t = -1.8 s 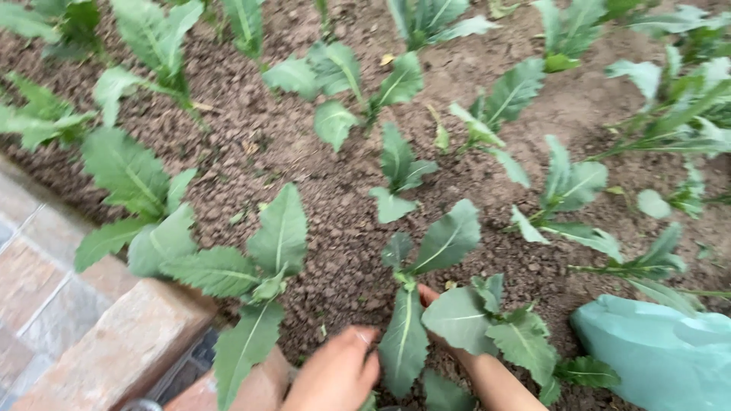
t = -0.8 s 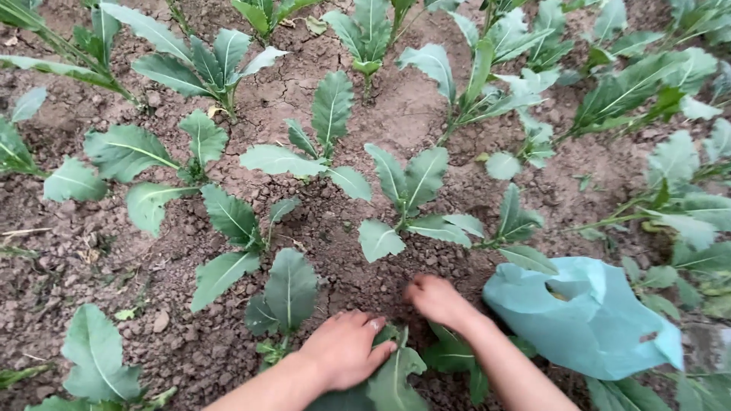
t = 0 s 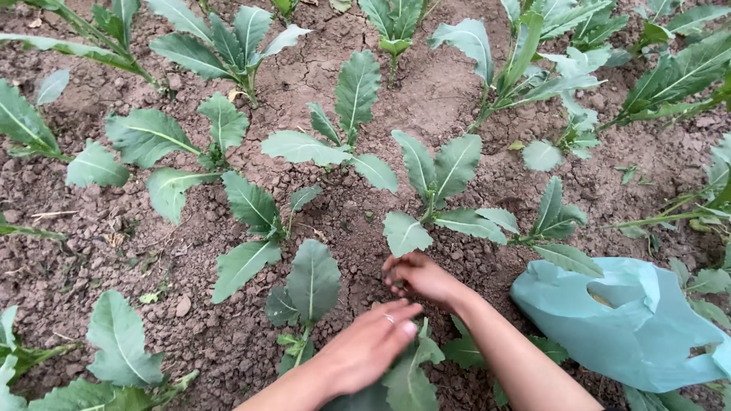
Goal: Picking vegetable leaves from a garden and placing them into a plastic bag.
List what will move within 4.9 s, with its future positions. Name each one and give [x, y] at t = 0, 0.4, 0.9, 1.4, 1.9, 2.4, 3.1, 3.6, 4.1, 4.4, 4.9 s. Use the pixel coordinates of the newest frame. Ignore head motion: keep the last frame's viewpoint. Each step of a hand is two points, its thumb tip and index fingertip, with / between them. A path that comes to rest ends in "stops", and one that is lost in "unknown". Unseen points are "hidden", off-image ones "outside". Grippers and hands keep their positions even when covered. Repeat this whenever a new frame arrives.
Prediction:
left hand: [413, 321]/[420, 304] outside/[446, 367] outside/[437, 368] outside/[430, 365] outside/[427, 362] outside/[428, 363] [303, 348]/[317, 300] [309, 351]/[315, 297] [320, 350]/[317, 300] [330, 323]/[341, 304] [354, 285]/[366, 276]
right hand: [395, 272]/[385, 275] [381, 316]/[372, 303] [387, 314]/[379, 300] [398, 302]/[384, 300] [362, 284]/[366, 281] [362, 305]/[360, 303] [328, 310]/[327, 298] [329, 318]/[334, 304] [337, 304]/[339, 302] [463, 297]/[466, 312] [717, 296]/[698, 303]

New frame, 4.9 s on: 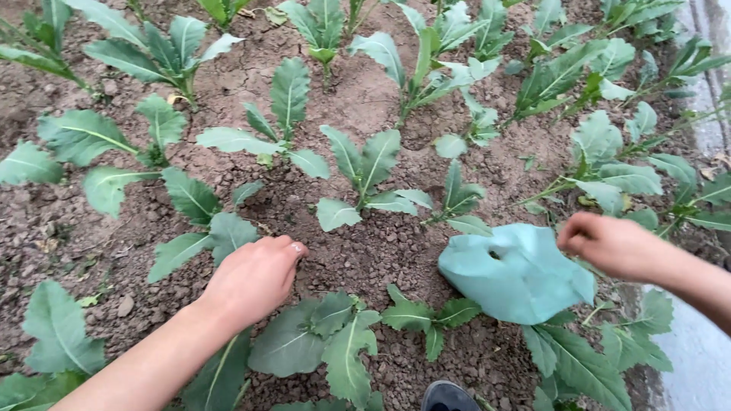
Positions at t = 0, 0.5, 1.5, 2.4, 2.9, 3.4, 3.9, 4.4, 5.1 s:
light blue plastic bag: [514, 274] [514, 274] [514, 274] [514, 274] [514, 274] [514, 274] [514, 274] [533, 278] [508, 244]
left hand: [289, 260]/[301, 254] [313, 275]/[319, 280] [427, 310]/[422, 306] [411, 314]/[406, 312] [401, 317]/[401, 316] [400, 319]/[396, 317] [430, 313]/[434, 307] [520, 304]/[538, 273] [492, 261]/[493, 220]
right hand: [568, 241]/[559, 250] [499, 261]/[486, 264] [489, 351]/[476, 345] [494, 331]/[493, 333] [506, 337]/[499, 334] [497, 346]/[493, 354] [575, 270]/[557, 274] [586, 257]/[557, 258] [519, 320]/[520, 319]

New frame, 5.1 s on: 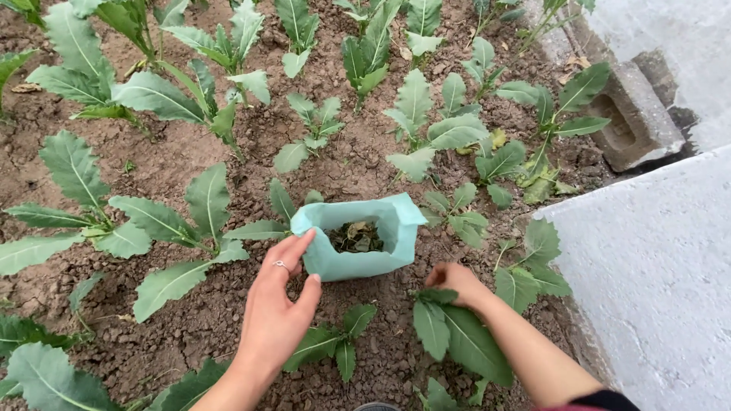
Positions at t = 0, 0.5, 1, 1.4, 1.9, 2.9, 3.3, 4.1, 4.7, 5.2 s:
light blue plastic bag: [358, 237] [357, 238] [358, 237] [359, 235] [370, 226] [368, 238] stops
left hand: [315, 276]/[313, 228] [313, 280]/[313, 232] [316, 278]/[313, 230] [317, 279]/[321, 234] [323, 286]/[336, 249] [407, 186]/[423, 183] [434, 213]/[418, 201] [497, 95]/[471, 110] [423, 137]/[421, 130] [395, 153]/[400, 138]
right hand: [427, 291]/[428, 288] [419, 292]/[413, 286] [420, 279]/[426, 273] [418, 229]/[419, 219] [374, 247]/[348, 245] [554, 196]/[542, 196] [468, 132]/[457, 140] [512, 118]/[502, 129] [436, 169]/[434, 169] [427, 160]/[429, 174]

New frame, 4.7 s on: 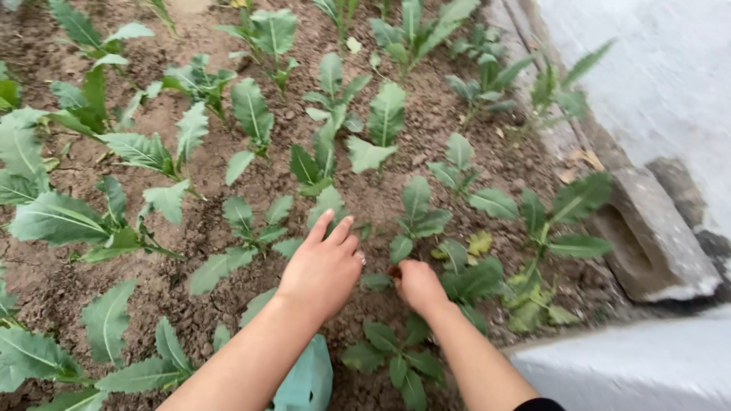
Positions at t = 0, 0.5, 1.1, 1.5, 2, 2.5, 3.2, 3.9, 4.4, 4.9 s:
bunch of wilted yellow-green leaves: [531, 306] [531, 306] [531, 306] [531, 306] [531, 306] [531, 306] [531, 306] [548, 293] [521, 241] [483, 238]
left hand: [351, 271]/[355, 258] [319, 284]/[334, 262] [328, 279]/[330, 261] [332, 282]/[330, 263] [334, 291]/[330, 270] [393, 249]/[391, 230] [405, 257]/[404, 249] [409, 255]/[409, 246] [395, 255]/[394, 246] [390, 261]/[389, 259]
right hand: [398, 280]/[398, 277] [386, 270]/[390, 284] [398, 284]/[407, 280] [423, 273]/[424, 275] [436, 335]/[444, 324] [473, 268]/[468, 264] [512, 242]/[508, 260] [532, 285]/[530, 290] [509, 250]/[523, 241] [496, 237]/[487, 245]

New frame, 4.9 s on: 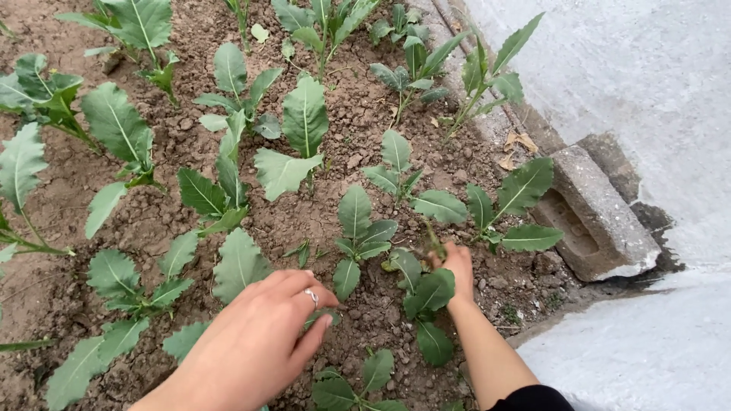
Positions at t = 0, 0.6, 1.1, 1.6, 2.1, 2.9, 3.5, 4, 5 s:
bunch of wilted yellow-green leaves: [435, 244] [399, 256] [422, 267] [438, 272] [438, 284] [358, 251] hidden hidden outside
left hand: [330, 318]/[329, 311] [341, 309]/[341, 297] [333, 313]/[333, 303] [334, 311]/[336, 298] [312, 302]/[322, 285] outside outside outside [67, 409]/[59, 375]
right hand: [448, 242]/[440, 250] [399, 265]/[397, 285] [392, 276]/[388, 255] [463, 251]/[443, 269] [438, 284]/[434, 267] [369, 194]/[358, 176] outside outside outside

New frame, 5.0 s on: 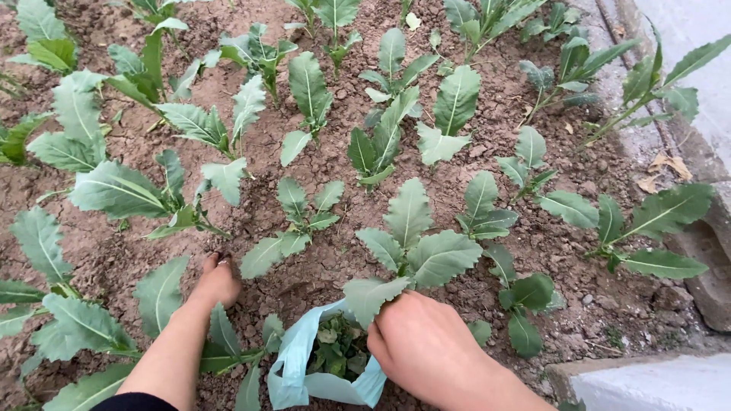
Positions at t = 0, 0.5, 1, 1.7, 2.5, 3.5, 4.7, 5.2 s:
left hand: [230, 284]/[226, 260] [223, 282]/[232, 282] [319, 376]/[348, 364] [292, 268]/[280, 286] [232, 309]/[229, 292] [63, 276]/[103, 258] [417, 301]/[403, 313] [388, 323]/[389, 317]
right hand: [380, 324]/[396, 336] [372, 314]/[407, 340] [373, 311]/[390, 326] [303, 244]/[309, 251] [213, 332]/[207, 340] [263, 224]/[274, 229] [446, 228]/[419, 208] [419, 223]/[409, 230]

